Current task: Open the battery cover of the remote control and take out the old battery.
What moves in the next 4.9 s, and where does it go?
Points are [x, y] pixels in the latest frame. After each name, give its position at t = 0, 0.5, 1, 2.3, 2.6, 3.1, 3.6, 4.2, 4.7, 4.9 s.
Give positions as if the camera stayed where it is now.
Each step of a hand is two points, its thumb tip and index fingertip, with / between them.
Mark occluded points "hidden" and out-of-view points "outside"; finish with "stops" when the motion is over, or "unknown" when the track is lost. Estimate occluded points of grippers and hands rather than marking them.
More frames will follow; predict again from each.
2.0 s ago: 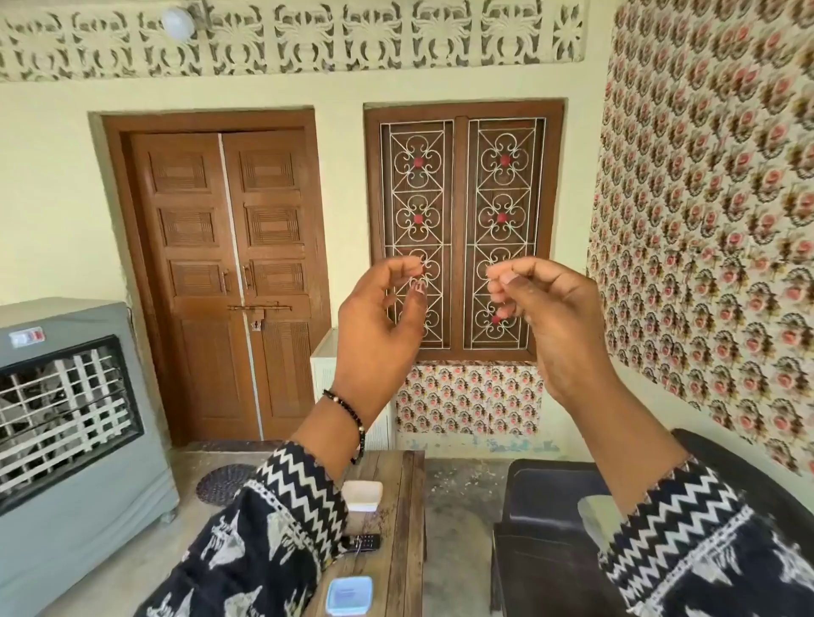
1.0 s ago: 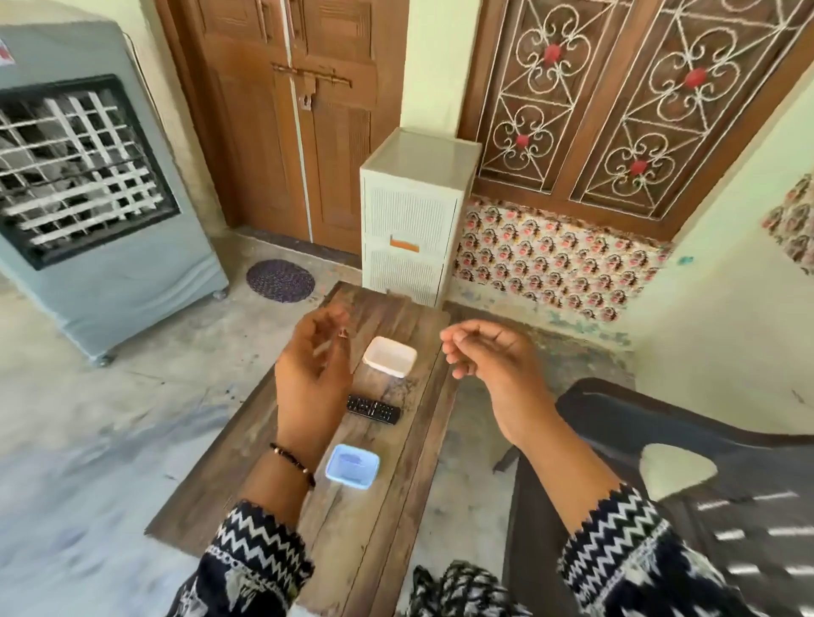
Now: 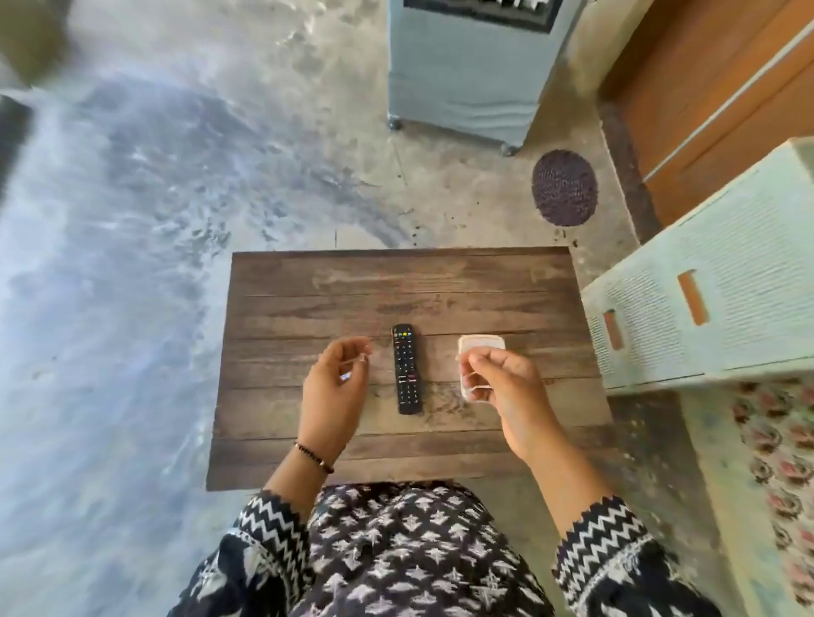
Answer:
black remote control: [406, 369] [406, 369] [405, 378] [399, 406] [403, 411] [402, 415] [400, 419] [396, 421] stops
left hand: [363, 357]/[371, 343] [392, 386]/[392, 373] [402, 398]/[406, 383] [396, 419]/[417, 418] [399, 423]/[418, 421] [397, 425]/[418, 423] [397, 429]/[416, 432] [394, 433]/[413, 433] [399, 435]/[416, 437] [393, 430]/[411, 427]
right hand: [470, 361]/[455, 362] [425, 383]/[417, 375] [415, 399]/[414, 381] [414, 444]/[413, 444] [416, 444]/[411, 443] [415, 448]/[410, 448] [409, 453]/[408, 443] [408, 457]/[403, 448] [409, 455]/[406, 449] [413, 458]/[401, 441]

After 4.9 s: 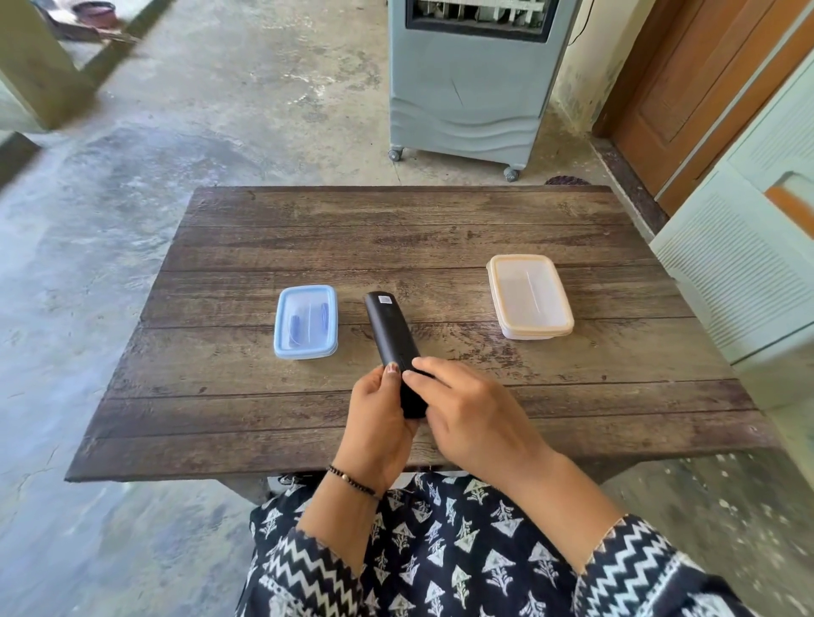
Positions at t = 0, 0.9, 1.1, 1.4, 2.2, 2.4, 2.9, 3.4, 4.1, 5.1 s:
black remote control: [397, 351] [399, 360] [398, 358] [400, 353] [446, 326] [413, 329] [412, 339] [408, 344] stops
black battery cover: hidden [490, 357] [492, 379] [485, 378] [493, 379] stops
blue battery: hidden [411, 385] [410, 383] [412, 379] [417, 374] [418, 373] [422, 370] [414, 372] [416, 373] [413, 365]
left hand: [396, 363]/[425, 359] [394, 373]/[414, 361] [394, 372]/[413, 359] [394, 369]/[417, 356] [425, 374]/[426, 326] [414, 365]/[420, 337] [408, 360]/[428, 351] [402, 365]/[424, 358] [403, 369]/[425, 358] [406, 372]/[427, 366]
right hand: [431, 395]/[409, 376] [508, 357]/[506, 346] [515, 378]/[513, 377] [501, 369]/[497, 372] [429, 385]/[421, 370] [426, 387]/[423, 368] [430, 383]/[429, 380] [420, 391]/[435, 395] [416, 391]/[423, 386] [412, 393]/[436, 388]

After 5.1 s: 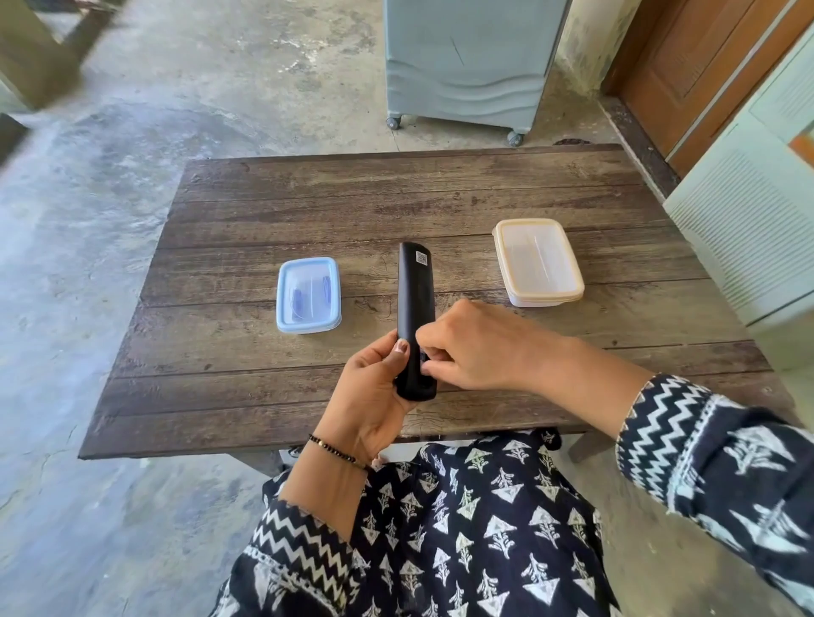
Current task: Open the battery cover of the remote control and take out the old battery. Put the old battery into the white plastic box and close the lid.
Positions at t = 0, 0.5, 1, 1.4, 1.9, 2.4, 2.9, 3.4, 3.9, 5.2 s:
black remote control: [416, 319] [407, 310] [413, 316] [403, 312] [390, 312] [404, 309] [412, 312] [399, 298] [456, 286] [414, 308]
blue battery: [418, 335] [417, 331] [425, 333] [416, 333] [469, 363] [467, 333] stops
blue battery: hidden hidden hidden hidden hidden hidden hidden [414, 331] hidden [457, 344]
left hand: [411, 342]/[432, 335] [406, 332]/[430, 318] [409, 336]/[432, 324] [402, 330]/[423, 315] [388, 331]/[405, 317] [397, 330]/[418, 313] [405, 333]/[426, 318] [400, 325]/[414, 308] [428, 337]/[430, 290] [422, 320]/[420, 318]
right hand: [418, 363]/[443, 357] [424, 356]/[431, 352] [436, 332]/[426, 329] [426, 357]/[421, 352] [475, 385]/[483, 383] [468, 346]/[479, 347] [445, 328]/[432, 306] [452, 330]/[434, 321] [446, 332]/[434, 327] [470, 347]/[473, 332]

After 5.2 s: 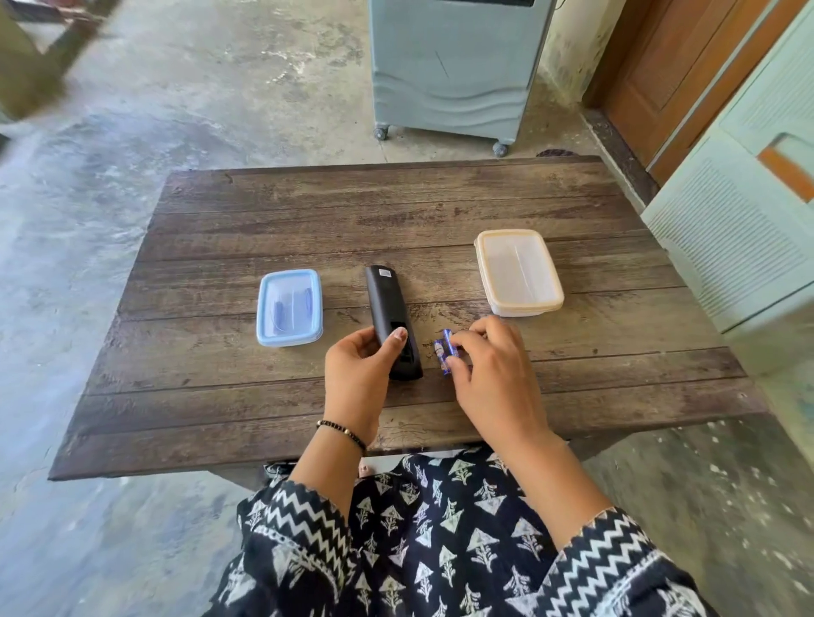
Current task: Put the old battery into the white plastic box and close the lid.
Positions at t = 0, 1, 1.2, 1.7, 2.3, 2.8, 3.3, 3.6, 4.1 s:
black remote control: [392, 321] [421, 317] stops
white plastic box: [518, 276] [492, 271] [488, 262] [496, 273] [491, 292] [505, 292] [489, 257] [482, 261] [477, 260]
clear lid with orange rim: [519, 270] [517, 250] [518, 245] [522, 257] [530, 261] [612, 203] [624, 268] [591, 282] [591, 282]
left hand: [403, 331]/[401, 330] [481, 258]/[512, 274] [462, 249]/[508, 267] [457, 258]/[505, 265] [454, 261]/[495, 271] [488, 267]/[507, 274] [479, 240]/[470, 262] [471, 253]/[460, 271] [460, 351]/[434, 318]
right hand: [451, 358]/[454, 343] [519, 289]/[521, 271] [513, 283]/[513, 271] [500, 308]/[512, 265] [548, 314]/[542, 277] [627, 216]/[624, 201] [601, 300]/[599, 311] [575, 335]/[573, 335] [477, 348]/[469, 316]

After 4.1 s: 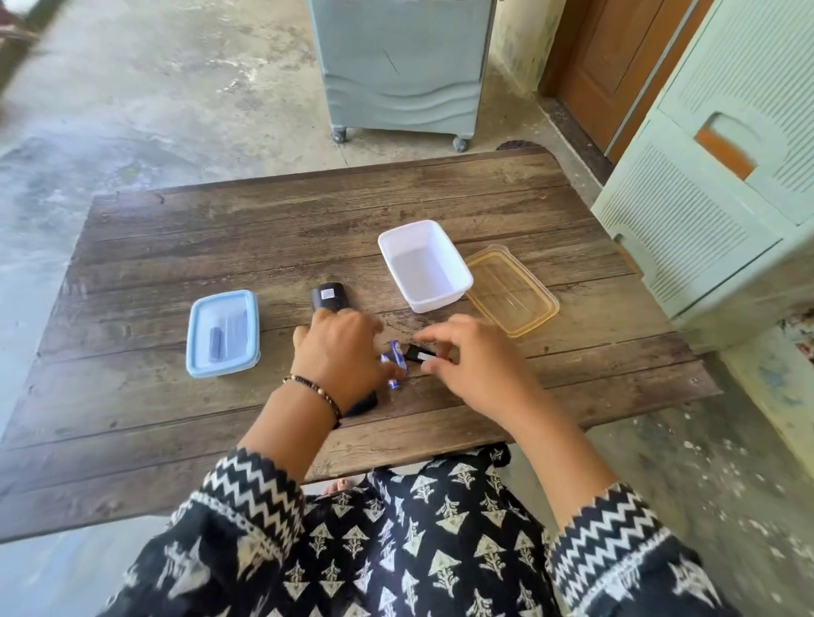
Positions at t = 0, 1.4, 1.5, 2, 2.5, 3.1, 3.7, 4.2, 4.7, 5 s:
blue battery: [398, 355] [435, 273] [437, 277] [443, 293] [460, 309] [460, 309] [458, 311] [459, 310] [464, 299] [448, 302]
blue battery: [389, 373] hidden hidden [406, 308] [416, 322] [419, 323] [421, 325] [422, 327] [428, 322] [432, 321]
white plastic box: [425, 266] [425, 266] [425, 266] [427, 284] [440, 297] [443, 299] [438, 303] [438, 302] [445, 295] [445, 288]
clear lid with orange rim: [510, 290] [510, 290] [510, 290] [503, 276] [529, 240] [441, 285] [427, 292] [432, 294] [443, 283] [447, 276]
left hand: [404, 363]/[379, 329] [424, 287]/[407, 262] [420, 279]/[401, 251] [405, 293]/[389, 278] [417, 309]/[406, 295] [405, 290]/[409, 294] [415, 305]/[408, 295] [414, 303]/[413, 307] [403, 230]/[413, 276] [404, 224]/[428, 273]
right hand: [421, 359]/[410, 326] [431, 280]/[432, 250] [438, 268]/[439, 246] [481, 310]/[495, 303] [567, 243]/[555, 245] [483, 283]/[476, 268] [475, 287]/[469, 264] [474, 287]/[469, 271] [473, 267]/[465, 311] [477, 263]/[479, 314]

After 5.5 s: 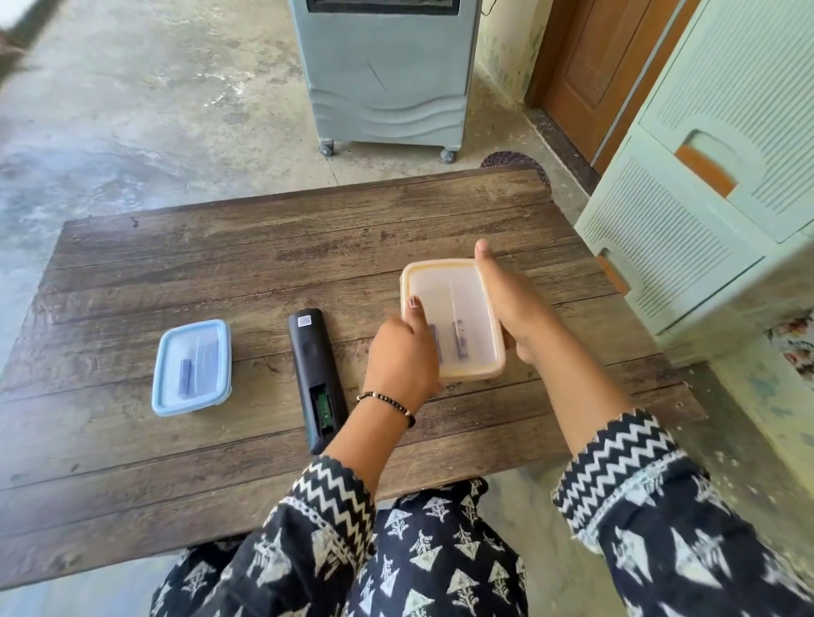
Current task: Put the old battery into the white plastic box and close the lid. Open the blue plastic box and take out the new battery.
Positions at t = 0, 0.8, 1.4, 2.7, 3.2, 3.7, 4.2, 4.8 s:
blue battery: [460, 338] [509, 268] [528, 194] hidden hidden hidden hidden hidden
white plastic box: [452, 321] [485, 249] [514, 185] stops
clear lid with orange rim: [452, 318] [488, 245] [516, 175] stops
blue plastic box with lid: [192, 366] [192, 366] [192, 366] [192, 366] [184, 363] [187, 395] stops
left hand: [413, 289]/[428, 334] [471, 265]/[477, 279] [501, 197]/[485, 184] [249, 386]/[245, 360] [179, 433]/[110, 364] [183, 448]/[107, 348] [170, 438]/[150, 355] [185, 448]/[155, 352]
right hand: [473, 235]/[460, 301] [526, 258]/[523, 243] [541, 189]/[541, 187] [367, 357]/[346, 353] [181, 396]/[164, 353] [182, 458]/[184, 409] [186, 425]/[194, 410] [226, 409]/[199, 391]

